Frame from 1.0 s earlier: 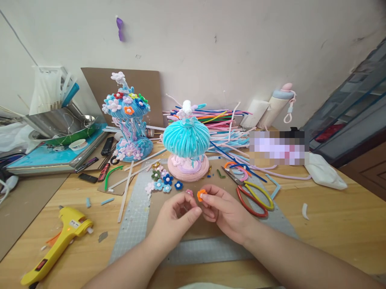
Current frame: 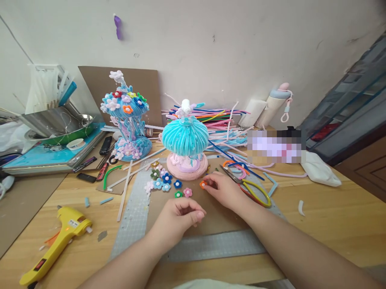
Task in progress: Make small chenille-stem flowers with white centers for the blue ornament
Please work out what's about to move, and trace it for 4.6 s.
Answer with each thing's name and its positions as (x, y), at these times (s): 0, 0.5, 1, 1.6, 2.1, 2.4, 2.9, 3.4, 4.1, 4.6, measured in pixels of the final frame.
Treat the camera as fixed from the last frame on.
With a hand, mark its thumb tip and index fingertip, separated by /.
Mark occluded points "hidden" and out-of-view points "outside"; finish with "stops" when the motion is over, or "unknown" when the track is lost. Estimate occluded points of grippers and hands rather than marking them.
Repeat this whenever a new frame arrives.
orange chenille flower: (203, 185) (203, 183) (203, 183) (203, 183) (197, 185) (190, 186) (184, 186) stops
left hand: (208, 213)/(204, 216) (201, 204)/(196, 209) (196, 203)/(196, 208) (202, 216)/(203, 215) (203, 224)/(204, 231) (204, 231)/(206, 237) (177, 205)/(183, 198) (152, 194)/(158, 188) (158, 197)/(169, 187) (161, 197)/(173, 190)
right hand: (204, 184)/(203, 182) (199, 209)/(196, 207) (199, 203)/(202, 210) (231, 159)/(230, 170) (201, 188)/(198, 188) (199, 184)/(190, 179) (194, 201)/(180, 195) (190, 213)/(178, 191) (178, 220)/(169, 194) (189, 189)/(181, 177)

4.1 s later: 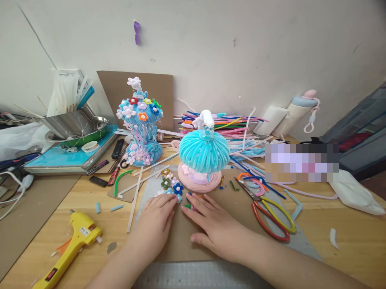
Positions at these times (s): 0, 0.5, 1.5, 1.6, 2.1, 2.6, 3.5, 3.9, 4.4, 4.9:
left hand: (171, 210)/(182, 200) (174, 211)/(186, 203) (179, 218)/(191, 214) (179, 220)/(192, 217) (182, 218)/(192, 217) (190, 211)/(194, 205) (190, 211)/(194, 208) (179, 215)/(191, 211) (180, 216)/(195, 210) (184, 218)/(196, 212)
right hand: (192, 239)/(182, 208) (205, 205)/(195, 190) (211, 213)/(199, 215) (210, 213)/(200, 215) (210, 209)/(200, 211) (203, 205)/(197, 203) (210, 199)/(212, 207) (212, 211)/(202, 211) (207, 207)/(201, 207) (205, 201)/(205, 204)

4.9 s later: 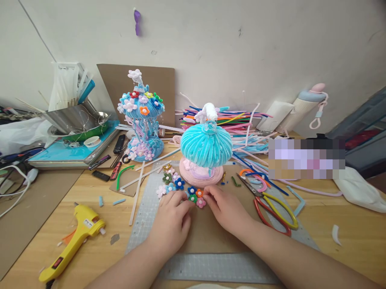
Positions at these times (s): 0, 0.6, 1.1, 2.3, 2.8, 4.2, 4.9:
left hand: (185, 212)/(197, 206) (171, 200)/(182, 189) (157, 188)/(158, 183) (162, 189)/(169, 181) (168, 187)/(171, 175) (158, 190)/(168, 184) (177, 198)/(186, 189)
right hand: (207, 196)/(206, 199) (203, 204)/(193, 185) (214, 188)/(205, 177) (212, 189)/(204, 181) stops

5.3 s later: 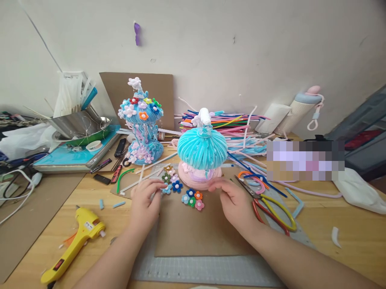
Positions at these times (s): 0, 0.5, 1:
left hand: (160, 189)/(168, 188) (179, 204)/(182, 210) (204, 219)/(203, 239)
right hand: (222, 194)/(211, 193) (209, 219)/(206, 218) (224, 193)/(232, 204)

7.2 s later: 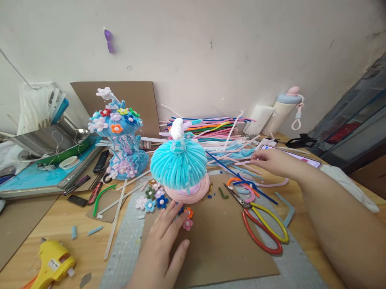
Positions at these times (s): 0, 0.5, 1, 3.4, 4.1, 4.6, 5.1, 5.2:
lavender chenille stem: (268, 185) (238, 263) outside (225, 269) outside (198, 260) (201, 267) (200, 265)
translucent hot glue stick: (116, 218) (116, 218) (116, 218) (120, 197) (174, 252) (199, 233) (209, 246) (209, 245)
left hand: (181, 240)/(188, 213) (198, 279)/outside outside (130, 217)/(123, 213) outside (195, 246)/(190, 256) (201, 270)/(199, 277) (199, 266)/(197, 278)
right hand: (250, 161)/(256, 166) (212, 279)/outside outside (211, 276)/(206, 279) outside (200, 261)/(202, 275) (208, 271)/(215, 288) (209, 271)/(214, 286)

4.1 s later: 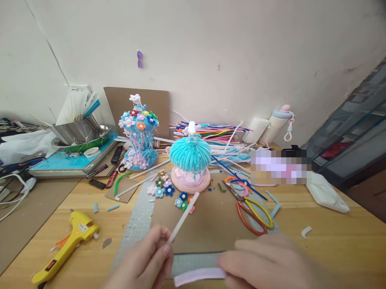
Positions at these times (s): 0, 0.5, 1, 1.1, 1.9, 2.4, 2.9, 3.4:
lavender chenille stem: (220, 273) (201, 222) (202, 229) (202, 228) (196, 224) (192, 218) (202, 229) (201, 227)
translucent hot glue stick: (181, 222) (201, 210) (207, 220) (207, 220) (202, 216) (203, 216) (198, 230) (204, 216)
left hand: (174, 241)/(175, 250) (200, 210)/(195, 220) (203, 226)/(200, 237) (202, 225)/(199, 237) (198, 215)/(193, 226) (200, 216)/(192, 226) (203, 229)/(196, 238) (194, 214)/(187, 225)
right hand: (232, 264)/(233, 275) (202, 224)/(203, 234) (208, 233)/(212, 243) (208, 233)/(211, 242) (198, 231)/(200, 241) (198, 227)/(199, 238) (207, 229)/(209, 238) (209, 232)/(211, 242)

